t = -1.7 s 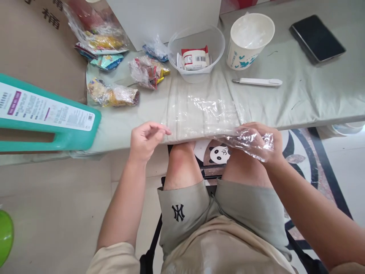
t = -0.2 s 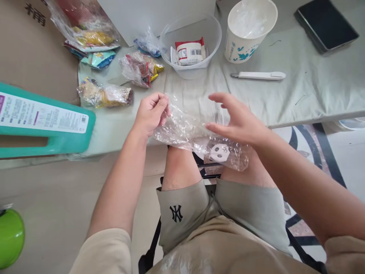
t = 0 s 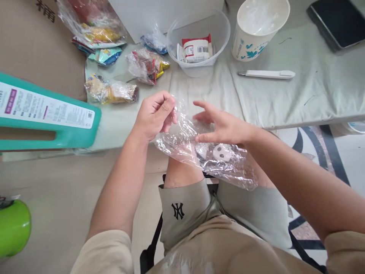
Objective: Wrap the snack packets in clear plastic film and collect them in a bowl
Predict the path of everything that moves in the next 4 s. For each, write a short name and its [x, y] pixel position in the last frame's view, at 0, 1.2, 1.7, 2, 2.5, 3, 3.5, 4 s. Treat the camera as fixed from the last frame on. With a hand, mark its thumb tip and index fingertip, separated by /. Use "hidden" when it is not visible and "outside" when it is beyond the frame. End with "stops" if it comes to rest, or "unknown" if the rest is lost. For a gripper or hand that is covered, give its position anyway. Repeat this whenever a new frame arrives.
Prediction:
clear plastic film sheet: [202, 148] [219, 139] [218, 136] [211, 134] [215, 141] [214, 145] [215, 144] [224, 168]
left hand: [178, 95]/[171, 110] [190, 130]/[192, 119] [189, 125]/[183, 130] [192, 128]/[183, 129] [210, 139]/[208, 136] [201, 138]/[201, 146] [202, 160]/[207, 148] [203, 161]/[205, 168]
right hand: [193, 142]/[190, 107] [226, 132]/[233, 138] [228, 134]/[233, 140] [223, 135]/[231, 141] [224, 136]/[227, 142] [220, 145]/[221, 146] [231, 166]/[238, 143] [242, 167]/[242, 165]

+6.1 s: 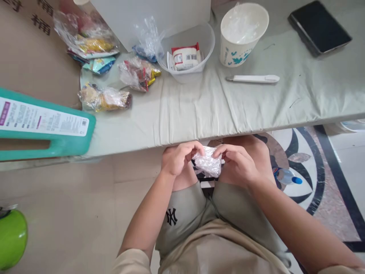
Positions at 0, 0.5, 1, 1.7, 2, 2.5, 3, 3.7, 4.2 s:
clear plastic film sheet: [208, 161] [224, 15] [234, 23] [244, 30] stops
clear plastic film sheet: [134, 73] [134, 73] [134, 73] [134, 73] [134, 73] [132, 93] [199, 114] [202, 114] [198, 113]
red-brown snack packet: [137, 75] [137, 75] [137, 75] [137, 75] [137, 75] [132, 92] [200, 116] [202, 116] [198, 114]
white utility knife: [253, 78] [253, 78] [253, 78] [253, 78] [253, 78] [253, 78] [253, 78] [222, 128] [220, 144]
left hand: [199, 148]/[200, 157] [224, 23]/[229, 23] [235, 44]/[246, 41] [170, 116]/[168, 121] [173, 113]/[170, 118] [171, 110]/[174, 113] [200, 116]/[190, 101] [201, 110]/[196, 105] [193, 106]/[188, 104]
right hand: [218, 153]/[215, 160] [253, 88]/[249, 94] [257, 88]/[251, 95] [238, 101]/[236, 104] [140, 96]/[131, 87] [144, 97]/[135, 91] [229, 113]/[229, 107] [223, 135]/[218, 138] [221, 150]/[218, 155]

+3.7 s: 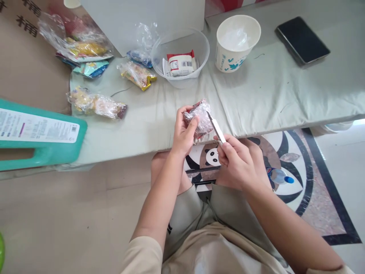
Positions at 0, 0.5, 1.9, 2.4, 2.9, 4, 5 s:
clear plastic film sheet: [199, 119] [195, 118] [207, 122] [214, 124] [203, 119] [196, 99] [186, 124]
red-brown snack packet: [198, 120] [195, 119] [203, 122] [207, 124] [200, 118] [200, 117] [192, 122]
white utility knife: [220, 133] [218, 148] [252, 100] stops
left hand: [198, 116]/[193, 110] [190, 112]/[185, 109] [186, 117]/[193, 112] [199, 120]/[197, 116] [153, 107]/[156, 107] [168, 84]/[161, 90] [171, 150]/[167, 155]
right hand: [220, 140]/[215, 143] [219, 154]/[215, 159] [232, 119]/[222, 113] [240, 123]/[238, 125] [242, 122]/[240, 120] [248, 68]/[239, 71] [199, 123]/[196, 116]

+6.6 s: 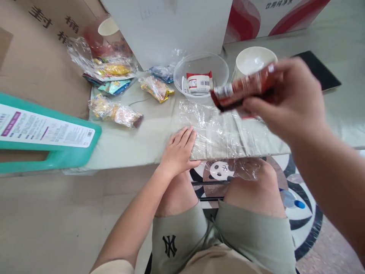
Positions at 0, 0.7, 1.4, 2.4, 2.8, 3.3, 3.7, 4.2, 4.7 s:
clear plastic film sheet: [220, 137] [220, 137] [220, 137] [220, 137] [220, 137] [209, 135] [206, 138] [212, 146] [209, 146]
red-brown snack packet: [244, 88] [201, 84] [205, 89] [202, 89] [207, 89] stops
left hand: [197, 160]/[195, 133] [198, 159]/[195, 133] [197, 158]/[196, 133] [198, 159]/[195, 132] [197, 159]/[195, 132] [188, 163]/[190, 134] [178, 170]/[180, 148] [162, 157]/[162, 159] [157, 142]/[157, 143]
right hand: [243, 90]/[243, 63] [195, 84]/[192, 74] [202, 77]/[196, 73] [195, 78]/[209, 68] [206, 86]/[200, 75] [243, 168]/[241, 168] [252, 169]/[254, 172] [282, 165]/[279, 172] [244, 159]/[242, 161]

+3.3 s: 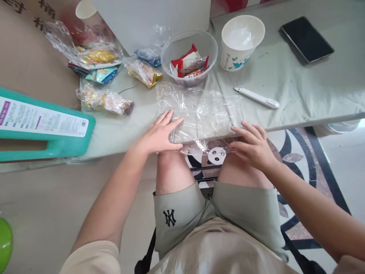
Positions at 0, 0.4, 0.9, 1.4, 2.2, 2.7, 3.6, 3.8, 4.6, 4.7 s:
clear plastic film sheet: [200, 118] [196, 120] [199, 125] [197, 125] [192, 135] [194, 135] [182, 130] [196, 105] [218, 89] [221, 90]
left hand: [179, 146]/[181, 118] [170, 152]/[170, 130] [152, 139]/[153, 141] [144, 123]/[146, 126] [154, 119]/[154, 126] [166, 116]/[161, 110] [172, 118]/[162, 96] [176, 105]/[181, 105] [213, 85]/[208, 86] [217, 93]/[213, 90]
right hand: [233, 146]/[231, 146] [239, 145]/[241, 147] [261, 134]/[261, 143] [229, 134]/[228, 137] [223, 149]/[227, 162] [217, 147]/[228, 144] [188, 130]/[191, 128] [204, 111]/[209, 112] [227, 98]/[228, 94] [227, 99]/[226, 97]

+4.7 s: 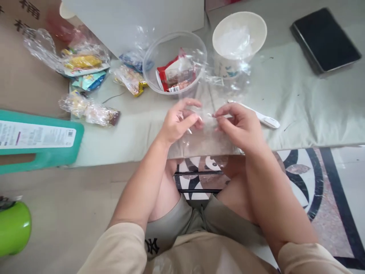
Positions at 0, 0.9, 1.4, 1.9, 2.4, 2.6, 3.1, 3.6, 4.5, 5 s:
clear plastic film sheet: [210, 107] [214, 118] [214, 120] [217, 114] [214, 123] [213, 124] [210, 120] [212, 126] [238, 41] [239, 43]
left hand: [201, 114]/[199, 107] [199, 108]/[191, 106] [203, 116]/[191, 100] [201, 119]/[202, 114] [195, 114]/[192, 111] [202, 122]/[192, 100] [212, 120]/[209, 118] [206, 111]/[205, 118] [229, 45]/[233, 52] [227, 59]/[238, 56]
right hand: [215, 118]/[214, 116] [235, 105]/[247, 79] [229, 106]/[231, 99] [216, 120]/[224, 121] [231, 110]/[227, 124] [235, 107]/[237, 102] [209, 122]/[211, 122] [220, 119]/[218, 121] [227, 109]/[220, 111] [230, 106]/[222, 109]

